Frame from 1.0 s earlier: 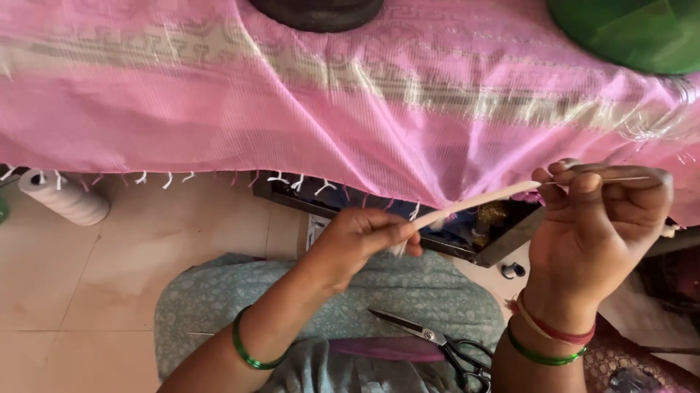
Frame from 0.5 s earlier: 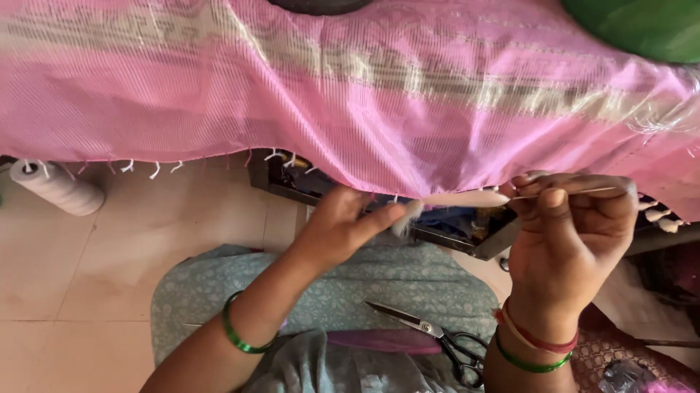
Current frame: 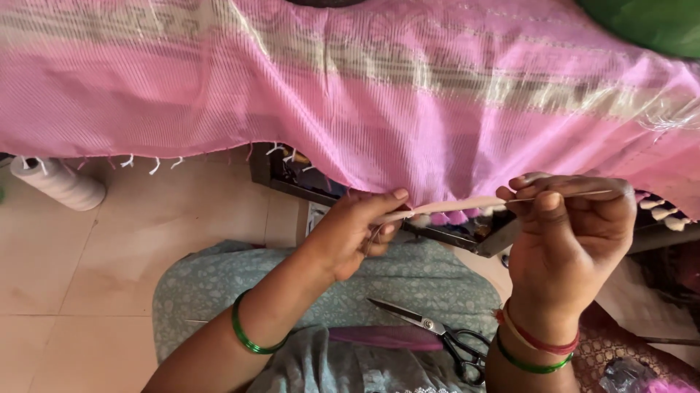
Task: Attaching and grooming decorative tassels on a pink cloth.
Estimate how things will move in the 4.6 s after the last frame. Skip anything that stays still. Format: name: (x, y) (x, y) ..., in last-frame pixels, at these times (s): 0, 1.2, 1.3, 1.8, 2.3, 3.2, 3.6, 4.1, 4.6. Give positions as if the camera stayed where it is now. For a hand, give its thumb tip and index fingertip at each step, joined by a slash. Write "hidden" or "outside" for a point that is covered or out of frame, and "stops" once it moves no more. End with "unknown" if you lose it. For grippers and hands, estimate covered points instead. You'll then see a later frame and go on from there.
cream thread bundle: (443, 206) (451, 241) (455, 245) (469, 244) (452, 247) (382, 220) (395, 220) (382, 197) (370, 190)
long metal needle: (560, 196) (575, 285) (585, 298) (601, 303) (572, 291) hidden hidden hidden hidden
left hand: (400, 194)/(402, 216) (393, 225)/(407, 223) (393, 226)/(409, 221) (401, 204)/(413, 187) (393, 225)/(401, 213) (377, 215)/(383, 218) (394, 210)/(403, 207) (396, 172)/(403, 181) (379, 153)/(394, 167)
right hand: (553, 189)/(562, 197) (573, 281)/(586, 284) (581, 293)/(598, 296) (590, 304)/(594, 308) (588, 291)/(572, 290) (391, 198)/(382, 209) (402, 223)/(389, 228) (381, 337)/(375, 320) (390, 346)/(378, 328)

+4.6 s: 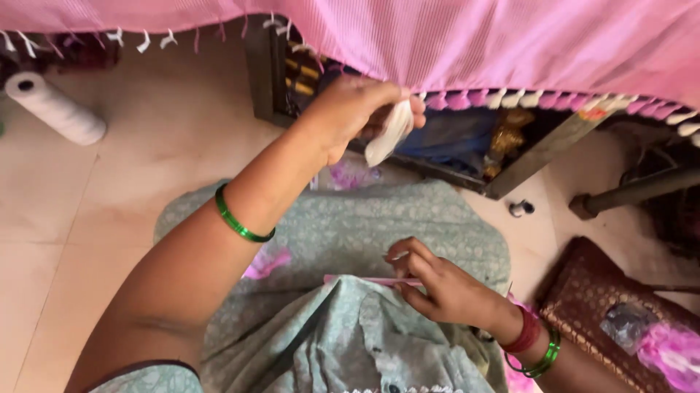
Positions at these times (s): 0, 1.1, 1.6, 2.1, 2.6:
cream thread bundle: (390, 131) (390, 152) (392, 150) (390, 154) (386, 148)
pink plastic comb: (399, 282) (484, 149) (483, 170) (487, 125) (461, 145)
left hand: (402, 89)/(416, 107) (409, 109)/(417, 123) (405, 112)/(412, 124) stops
right hand: (404, 292)/(393, 274) (465, 157)/(450, 132) (462, 166)/(438, 159) (464, 139)/(441, 117) (456, 150)/(430, 128)

